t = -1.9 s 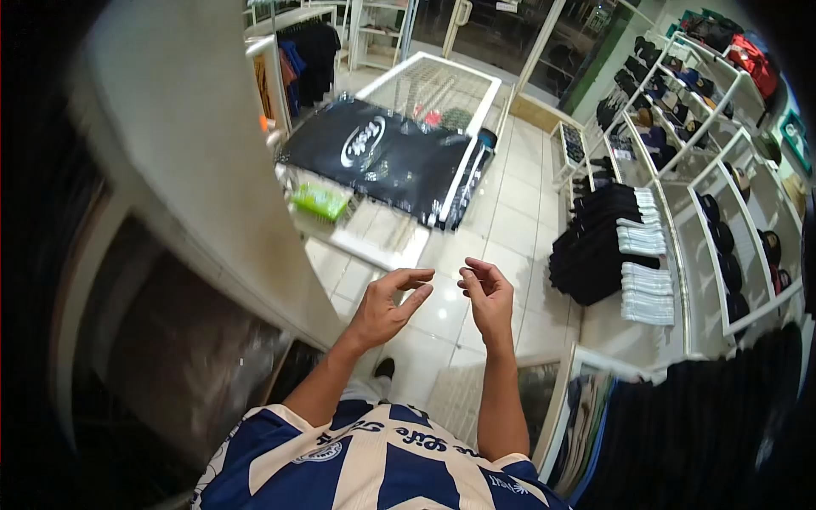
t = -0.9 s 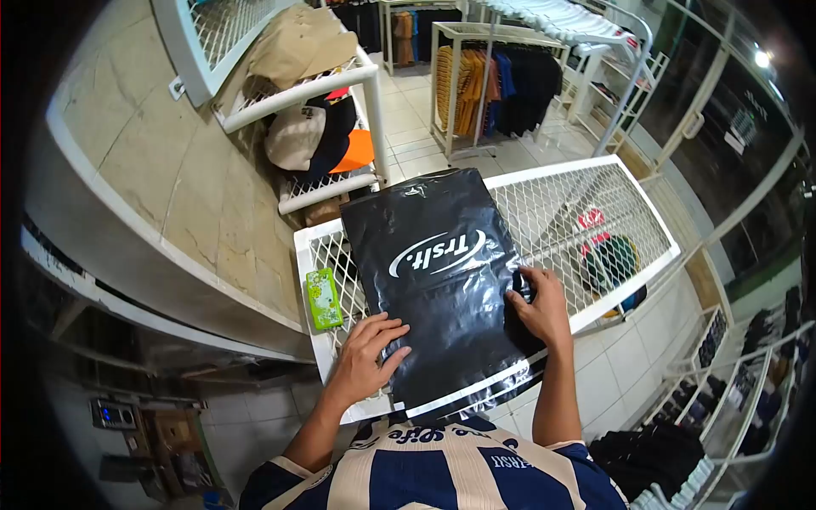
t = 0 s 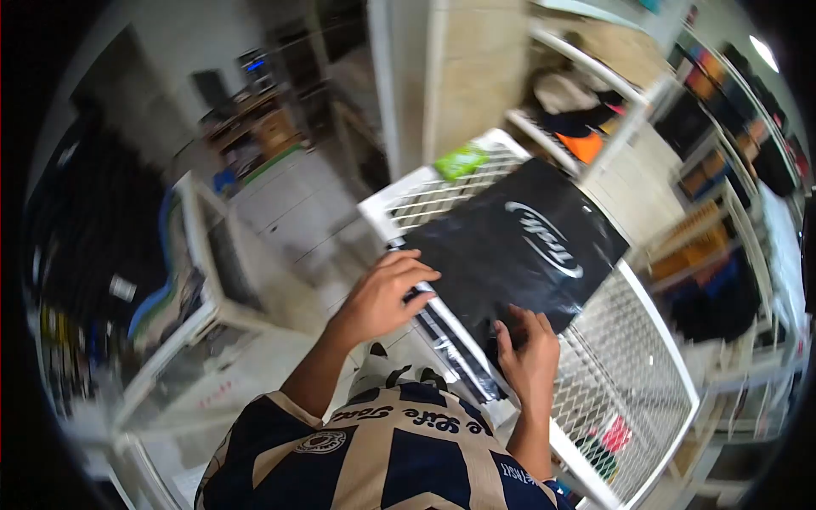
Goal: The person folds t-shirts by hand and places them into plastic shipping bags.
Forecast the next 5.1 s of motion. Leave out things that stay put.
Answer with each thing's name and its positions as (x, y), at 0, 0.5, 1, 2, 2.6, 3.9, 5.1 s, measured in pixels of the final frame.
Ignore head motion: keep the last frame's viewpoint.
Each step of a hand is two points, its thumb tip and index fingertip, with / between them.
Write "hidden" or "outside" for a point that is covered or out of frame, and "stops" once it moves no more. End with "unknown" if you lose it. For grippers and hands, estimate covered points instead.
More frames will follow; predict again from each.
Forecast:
left hand: (430, 297)/(434, 279) (258, 403)/(249, 387) (163, 373)/(145, 358) (159, 355)/(145, 346) (151, 347)/(135, 347) (134, 340)/(125, 335) unknown
right hand: (502, 326)/(512, 311) (275, 389)/(271, 375) (177, 328)/(169, 311) (176, 321)/(170, 297) (167, 313)/(170, 282) (151, 314)/(144, 278) unknown

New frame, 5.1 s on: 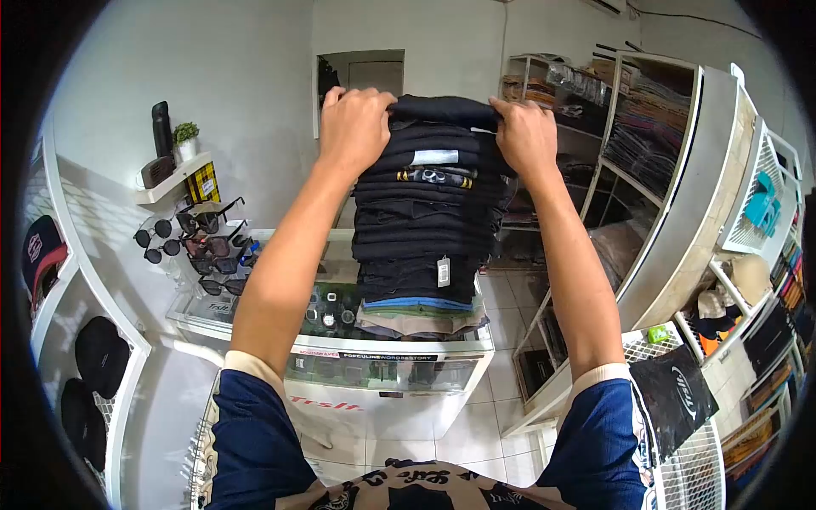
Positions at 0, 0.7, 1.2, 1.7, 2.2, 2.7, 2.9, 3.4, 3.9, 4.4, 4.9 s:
black t-shirt with white chest print: (442, 108) (440, 167) (440, 191) (433, 204) (438, 255) (431, 370) (421, 393) (426, 417) (583, 478) hidden outside
left hand: (382, 110)/(390, 99) (349, 199)/(364, 168) (374, 171)/(389, 175) (390, 196)/(383, 185) (384, 262)/(364, 239) (363, 375)/(365, 360) (379, 388)/(380, 374) (376, 426)/(374, 393) (551, 487)/(560, 447) outside/(702, 492) (699, 499)/(702, 478)
right hand: (504, 123)/(493, 104) (550, 197)/(524, 173) (535, 183)/(525, 175) (498, 195)/(494, 194) (508, 245)/(507, 241) (480, 348)/(481, 332) (462, 374)/(463, 359) (479, 423)/(488, 403) (617, 498)/(628, 477) unknown

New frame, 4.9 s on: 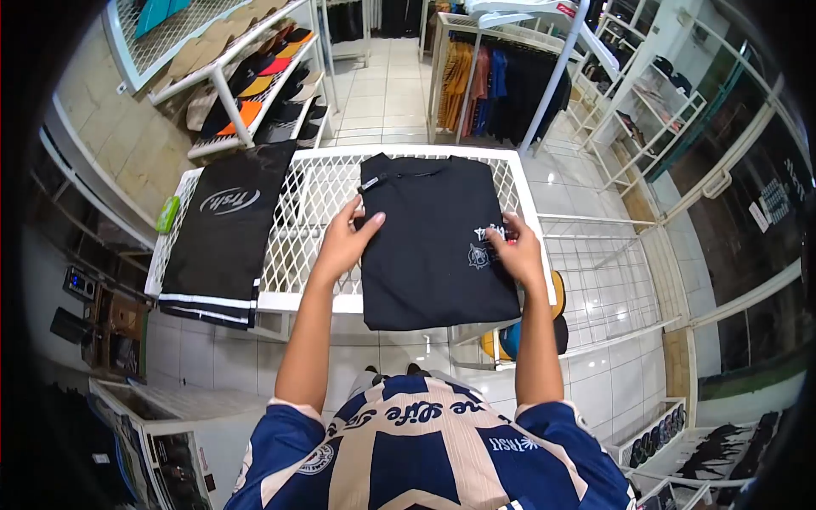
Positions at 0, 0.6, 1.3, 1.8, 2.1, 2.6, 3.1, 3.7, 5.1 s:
black t-shirt with white chest print: (436, 240) (433, 243) (433, 243) (427, 242) (428, 243) (429, 243) (399, 258) (398, 255) (397, 262)
left hand: (379, 218)/(357, 198) (380, 215)/(366, 214) (381, 313)/(361, 280) (376, 311)/(363, 280) (377, 312)/(370, 293) (380, 314)/(364, 314) (330, 291)/(302, 270) (352, 318)/(328, 305) (373, 313)/(351, 291)
right hand: (486, 231)/(503, 216) (488, 211)/(499, 213) (505, 287)/(521, 274) (446, 300)/(457, 267) (445, 298)/(477, 262) (503, 296)/(513, 279) (391, 178)/(389, 157) (400, 211)/(387, 203) (399, 179)/(397, 164)

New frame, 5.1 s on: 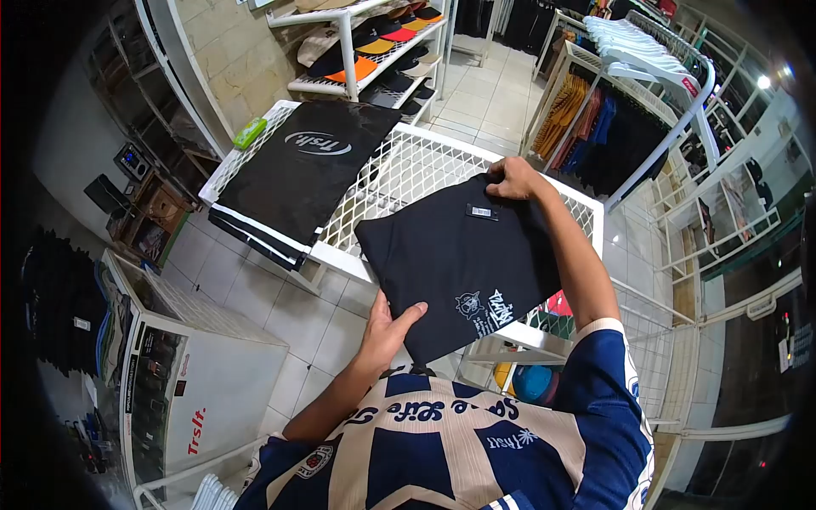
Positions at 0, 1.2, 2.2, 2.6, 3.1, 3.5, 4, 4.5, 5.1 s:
black t-shirt with white chest print: (462, 265) (529, 275) (503, 252) stops
black plastic shipping bag with logo: (302, 170) (302, 170) (302, 170) (302, 183) (320, 171) (416, 219) stops
stack of black plastic shipping bags: hidden hidden hidden (277, 252) (277, 252) (277, 252) (281, 175) (288, 174) (291, 170)
left hand: (423, 305)/(409, 275) (498, 226)/(489, 200) (269, 213)/(267, 204) (266, 224)/(270, 210) (264, 210)/(268, 189) (277, 210)/(279, 187) (218, 193)/(205, 200) (230, 188)/(224, 190) (228, 186)/(224, 185)
right hand: (491, 188)/(493, 173) (580, 329)/(581, 337) (329, 213)/(350, 197) (331, 201)/(357, 180) (364, 182)/(384, 157) (475, 253)/(502, 238) (270, 242)/(284, 215) (284, 240)/(274, 214) (266, 233)/(261, 209)

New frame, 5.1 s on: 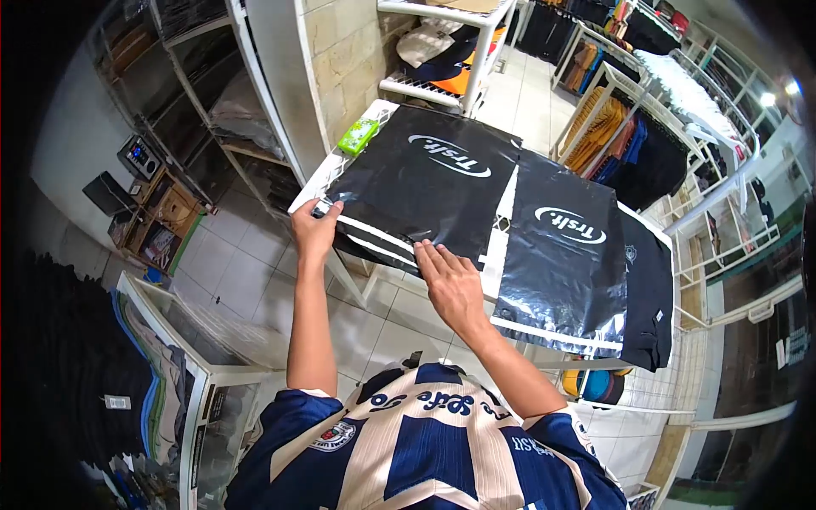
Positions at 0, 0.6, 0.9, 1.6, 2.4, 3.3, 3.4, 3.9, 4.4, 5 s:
black t-shirt with white chest print: (648, 288) (648, 288) (648, 288) (629, 296) (649, 293) (644, 287) (650, 290) (676, 340) (621, 364) (618, 362)
black plastic shipping bag with logo: (564, 255) (564, 255) (564, 255) (572, 263) (594, 264) (596, 266) (595, 265) (595, 267) (588, 252) (613, 266)
left hand: (339, 203)/(325, 200) (356, 209)/(331, 191) (564, 323)/(569, 295) (579, 331)/(572, 295) (593, 322)/(586, 291) (570, 329)/(573, 307) (570, 327)/(572, 308) (564, 318)/(564, 308) (573, 285)/(565, 284) (615, 288)/(607, 284)
right hand: (431, 273)/(424, 243) (448, 305)/(467, 260) (647, 305)/(658, 300) (661, 302)/(668, 309) (640, 294)/(651, 281) (641, 290)/(648, 278) (655, 289)/(659, 281) (685, 343)/(689, 323) (632, 387)/(637, 365) (628, 378)/(631, 355)

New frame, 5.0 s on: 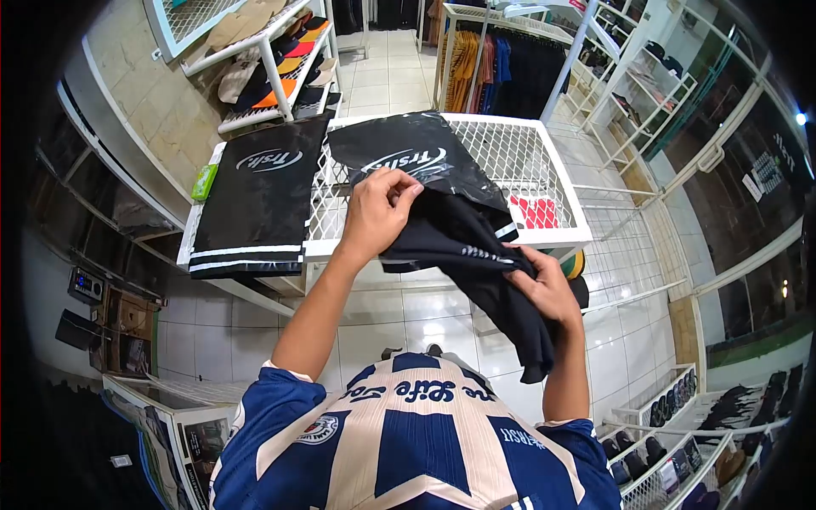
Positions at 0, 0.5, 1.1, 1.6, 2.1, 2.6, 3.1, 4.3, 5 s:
black t-shirt with white chest print: (485, 261) (483, 253) (469, 239) (482, 244) (486, 245) (494, 240) (484, 245) (483, 235) (489, 252)
black plastic shipping bag with logo: (411, 168) (404, 164) (389, 172) (398, 167) (399, 170) (408, 170) (410, 165) (410, 154) (424, 180)
left hand: (418, 187)/(411, 188) (423, 190)/(416, 189) (407, 261)/(384, 223) (395, 221)/(393, 220) (403, 235)/(402, 211) (423, 226)/(426, 208) (442, 214)/(444, 200) (450, 199)/(443, 186) (445, 268)/(447, 274)
right hand: (510, 273)/(503, 248) (510, 271)/(501, 240) (505, 259)/(499, 233) (520, 264)/(510, 234) (524, 261)/(514, 233) (522, 245)/(514, 213) (502, 241)/(491, 209) (499, 192)/(507, 163) (515, 188)/(521, 174)

